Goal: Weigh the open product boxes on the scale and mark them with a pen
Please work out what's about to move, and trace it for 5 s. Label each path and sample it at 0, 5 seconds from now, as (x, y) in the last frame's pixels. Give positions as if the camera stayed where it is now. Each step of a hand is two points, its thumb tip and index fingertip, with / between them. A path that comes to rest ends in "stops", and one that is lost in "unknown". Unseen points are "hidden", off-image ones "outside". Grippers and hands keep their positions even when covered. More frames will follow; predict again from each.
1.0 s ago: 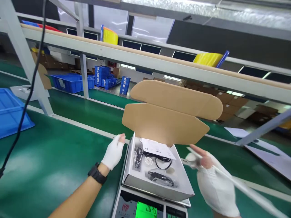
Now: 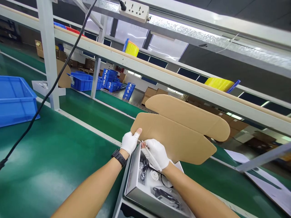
open white product box with brown lid: (54, 85) (97, 129)
left hand: (141, 128)/(140, 134) (94, 147)/(93, 150)

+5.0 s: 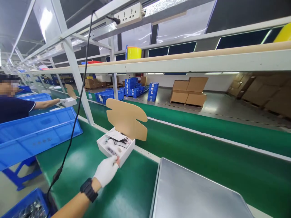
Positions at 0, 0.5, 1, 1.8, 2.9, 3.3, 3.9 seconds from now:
open white product box with brown lid: (119, 139) (115, 161) (132, 146) (184, 171) (206, 193) (214, 198) (215, 203)
white pen: hidden hidden outside outside (180, 164) (180, 176) (179, 176)
left hand: (118, 159)/(118, 162) (98, 163)/(99, 167) (119, 148)/(116, 151) (128, 176)/(127, 179) (156, 139)/(160, 144) (160, 138)/(161, 149) (160, 138)/(161, 150)

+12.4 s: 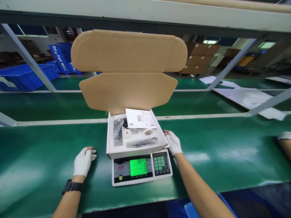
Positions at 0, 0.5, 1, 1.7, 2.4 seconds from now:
open white product box with brown lid: (133, 118) (133, 118) (133, 118) (135, 124) (136, 123)
white pen: (167, 134) (144, 107) (123, 118) (121, 119) (121, 120)
left hand: (92, 146)/(93, 147) (92, 138)/(95, 140) (94, 117)/(99, 118) (100, 102)/(107, 110) (100, 102)/(107, 111)
right hand: (168, 130)/(166, 127) (123, 103)/(121, 105) (113, 112)/(115, 114) (109, 112)/(115, 116) (109, 112)/(115, 116)

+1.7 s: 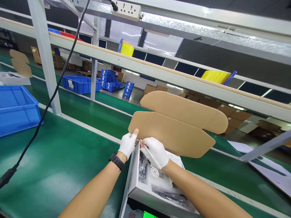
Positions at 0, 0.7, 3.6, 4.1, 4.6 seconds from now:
open white product box with brown lid: (164, 167) (163, 166) outside outside hidden
white pen: (151, 154) (151, 155) hidden (197, 214) (188, 184)
right hand: (142, 141)/(144, 147) (142, 141)/(145, 147) outside (192, 209)/(190, 205) (185, 180)/(181, 178)

